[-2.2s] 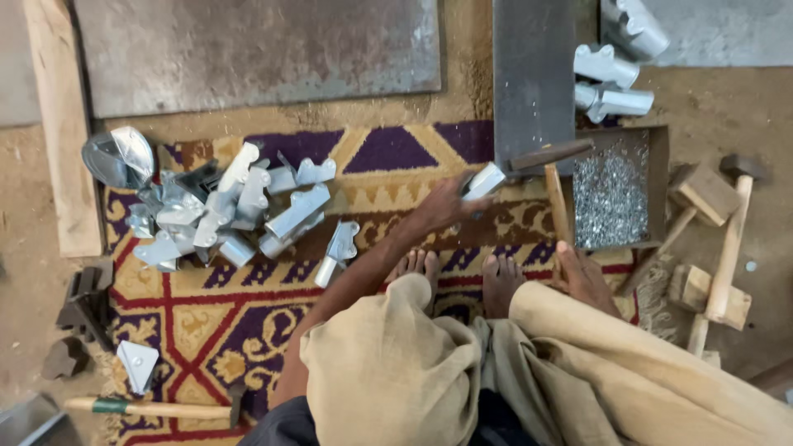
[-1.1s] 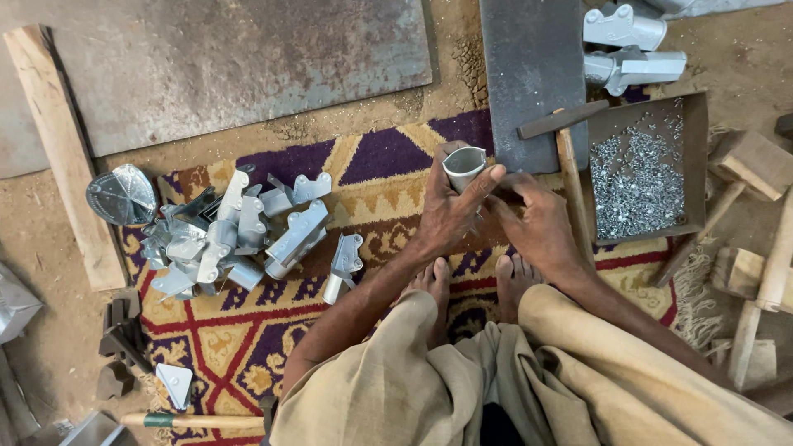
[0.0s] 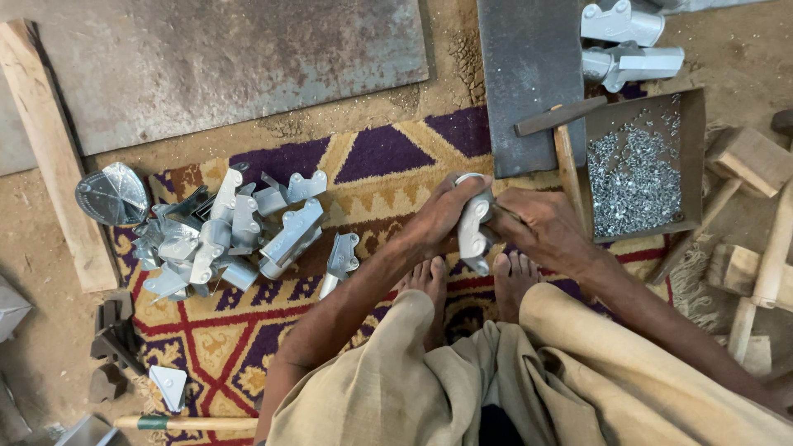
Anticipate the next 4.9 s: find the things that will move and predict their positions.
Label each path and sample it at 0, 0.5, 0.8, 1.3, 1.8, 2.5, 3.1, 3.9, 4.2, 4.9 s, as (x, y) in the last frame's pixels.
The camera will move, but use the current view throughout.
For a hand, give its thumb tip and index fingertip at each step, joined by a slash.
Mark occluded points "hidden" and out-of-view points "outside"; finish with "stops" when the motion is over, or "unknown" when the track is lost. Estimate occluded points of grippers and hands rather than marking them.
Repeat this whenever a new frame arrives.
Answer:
wooden-handled metal hammer: (566, 164) (566, 164) (577, 166) (591, 126) (571, 147) (589, 142) (560, 152) (516, 117) (541, 127) (553, 126)
galvanized sheet-metal spout: (473, 223) (530, 169) (522, 84) (531, 87) (529, 87) (522, 90) (524, 88) (474, 107) (475, 110) (473, 149)
left hand: (486, 176)/(486, 196) (524, 181)/(529, 132) (540, 102)/(534, 64) (549, 103)/(535, 79) (539, 103)/(537, 68) (546, 107)/(535, 74) (535, 108)/(538, 71) (487, 126)/(476, 89) (488, 131)/(472, 91) (484, 146)/(480, 133)
right hand: (493, 213)/(495, 212) (563, 175)/(545, 171) (597, 194)/(590, 224) (616, 186)/(609, 215) (599, 197)/(593, 212) (609, 187)/(597, 216) (588, 196)/(588, 211) (552, 170)/(557, 190) (569, 177)/(558, 208) (619, 217)/(615, 216)

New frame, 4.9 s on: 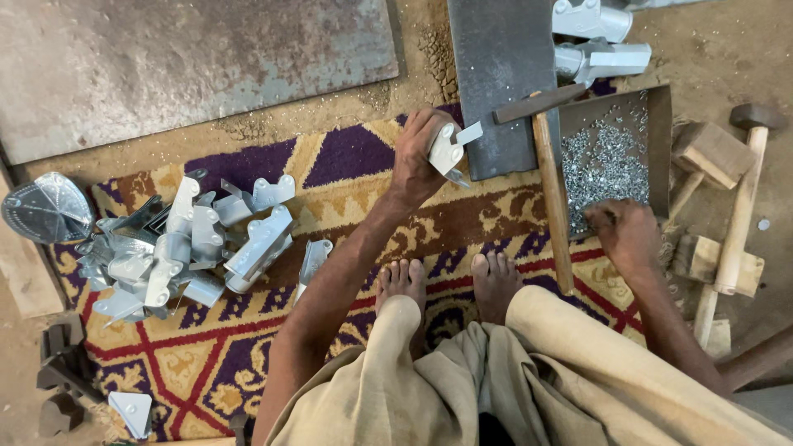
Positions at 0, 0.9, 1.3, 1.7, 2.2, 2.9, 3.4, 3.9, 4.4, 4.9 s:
wooden-handled metal hammer: (548, 161) (548, 161) (548, 161) (548, 161) (548, 161) (547, 180) (548, 171) (558, 166) (542, 164) (561, 182)
galvanized sheet-metal spout: (449, 149) (429, 140) (445, 138) (451, 136) (452, 138) (453, 138) (452, 141) (455, 138) (459, 132) (485, 117)
left hand: (460, 145)/(455, 132) (456, 144)/(449, 130) (466, 150)/(461, 132) (468, 150)/(465, 137) (470, 149)/(467, 136) (467, 147)/(466, 134) (470, 153)/(466, 132) (470, 144)/(465, 131) (481, 151)/(468, 115) (488, 152)/(476, 93)
right hand: (591, 210)/(588, 209) (512, 145)/(524, 111) (490, 148)/(522, 94) (498, 137)/(512, 96) (538, 153)/(578, 127) (565, 208)/(567, 222) (565, 203)/(564, 215) (542, 205)/(553, 215) (553, 210)/(557, 214) (565, 214)/(561, 223)

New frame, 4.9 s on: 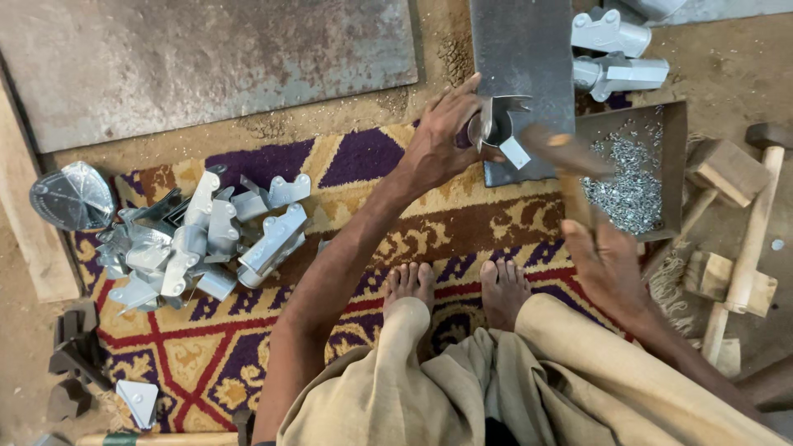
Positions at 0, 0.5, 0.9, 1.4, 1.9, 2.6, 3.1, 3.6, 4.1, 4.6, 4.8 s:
wooden-handled metal hammer: (572, 192) (613, 169) (581, 171) (545, 174) (549, 187) stops
galvanized sheet-metal spout: (499, 125) (487, 117) (484, 123) (405, 163) (337, 189) (230, 229) stops
galvanized sheet-metal spout: (632, 76) (632, 76) (632, 76) (632, 76) (608, 81) (652, 89) (655, 103) (491, 192) (419, 234) (421, 213) (429, 216)
left hand: (500, 160)/(490, 102) (478, 81)/(476, 85) (477, 93)/(482, 102) (375, 103)/(410, 137) (322, 233)/(290, 206) (411, 278)/(403, 264) (546, 411)/(572, 354) (471, 218)/(464, 125) (422, 197)/(424, 200) (432, 207)/(422, 176) (445, 233)/(409, 179)
right hand: (574, 224)/(570, 233) (615, 226)/(598, 244) (593, 217)/(583, 242) (548, 223)/(552, 201) (636, 80)/(661, 79) (660, 103)/(670, 109) (681, 111)/(683, 119) (714, 127)/(700, 135) (584, 208)/(586, 205) (633, 192)/(633, 182) (559, 196)/(564, 188)

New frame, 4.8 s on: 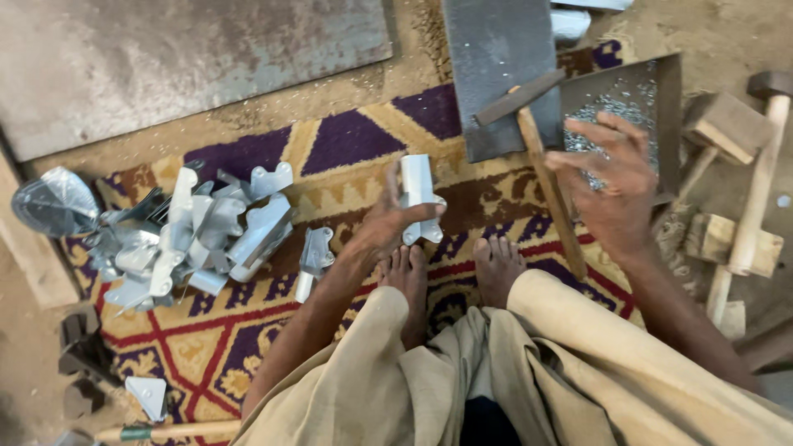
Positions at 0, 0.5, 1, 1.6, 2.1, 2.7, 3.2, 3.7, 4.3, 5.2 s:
galvanized sheet-metal spout: (419, 198) (420, 204) (424, 206) (462, 230) (490, 247) (485, 230) (507, 241) (512, 226) (497, 218) (458, 178)
left hand: (437, 214)/(399, 160) (441, 221)/(405, 162) (445, 228)/(411, 157) (468, 208)/(472, 162) (492, 230)/(489, 205) (482, 211)/(477, 171) (495, 220)/(515, 228) (514, 261)/(503, 210) (510, 244)/(491, 207) (471, 194)/(452, 172)
right hand: (552, 167)/(556, 159) (480, 168)/(485, 161) (482, 167)/(487, 156) (486, 187)/(483, 195) (519, 204)/(504, 220) (522, 197)/(511, 207) (549, 143)/(507, 171) (601, 133)/(542, 158) (511, 140)/(520, 157) (537, 181)/(572, 153)

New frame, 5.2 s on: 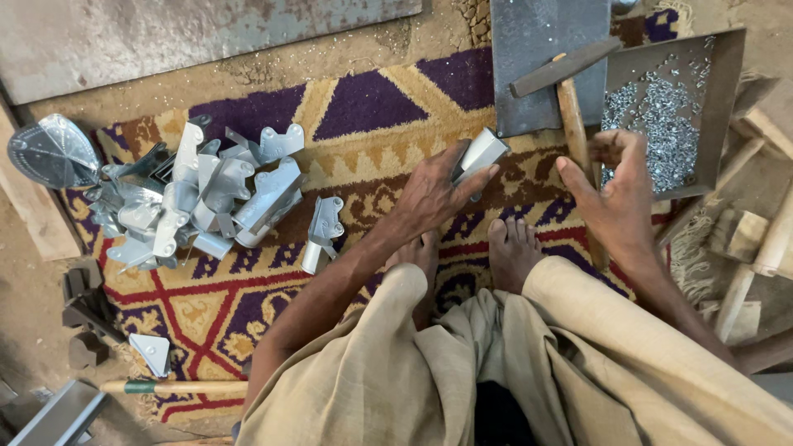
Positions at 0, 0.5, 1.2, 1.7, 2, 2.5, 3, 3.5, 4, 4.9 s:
wooden-handled metal hammer: (574, 126) (573, 127) (553, 181) (595, 194) (599, 191) (581, 170) (581, 164) (671, 130) (753, 195) (575, 146)
galvanized sheet-metal spout: (478, 156) (484, 145) (494, 136) (496, 136) (495, 135) (496, 138) (494, 133) (497, 130) stops
left hand: (490, 174)/(471, 149) (493, 163)/(479, 142) (504, 156)/(492, 130) (503, 154)/(490, 132) (503, 153)/(491, 133) (505, 158)/(492, 127) (507, 156)/(491, 118) (502, 155)/(487, 124) (504, 153)/(491, 119) (498, 154)/(486, 115)
right hand: (560, 165)/(601, 137) (565, 172)/(588, 168) (579, 208)/(586, 218) (592, 200)/(590, 195) (595, 198)/(593, 186) (592, 195)/(601, 180) (590, 186)/(590, 202) (644, 177)/(620, 196) (664, 207)/(637, 218) (582, 180)/(572, 213)

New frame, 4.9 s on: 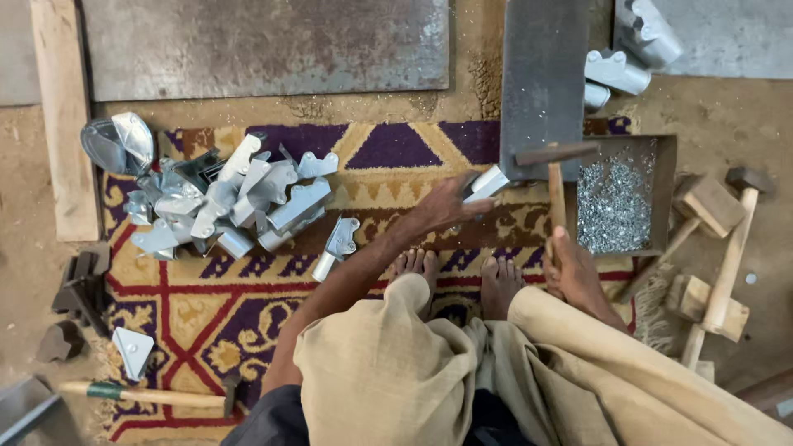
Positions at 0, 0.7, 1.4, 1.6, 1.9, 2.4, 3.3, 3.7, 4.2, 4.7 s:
wooden-handled metal hammer: (556, 195) (558, 168) (558, 168) (558, 168) (558, 168) (652, 156) (576, 177) (586, 167) (531, 160) (559, 191)
galvanized sheet-metal spout: (486, 183) (466, 173) (467, 224) (485, 206) (521, 186) (535, 118) (532, 119) (483, 121) (475, 129) (472, 150)
left hand: (490, 206)/(481, 175) (495, 180)/(475, 163) (490, 182)/(487, 194) (461, 166)/(467, 175) (510, 188)/(522, 154) (547, 131)/(541, 104) (535, 137)/(538, 101) (492, 130)/(478, 112) (490, 146)/(484, 119) (483, 162)/(486, 143)
right hand: (560, 233)/(551, 263) (484, 207)/(493, 187) (492, 216)/(492, 218) (503, 204)/(496, 195) (542, 194)/(535, 189) (635, 226)/(620, 250) (586, 224)/(574, 240) (591, 218)/(576, 246) (550, 202)/(547, 214) (582, 221)/(592, 218)

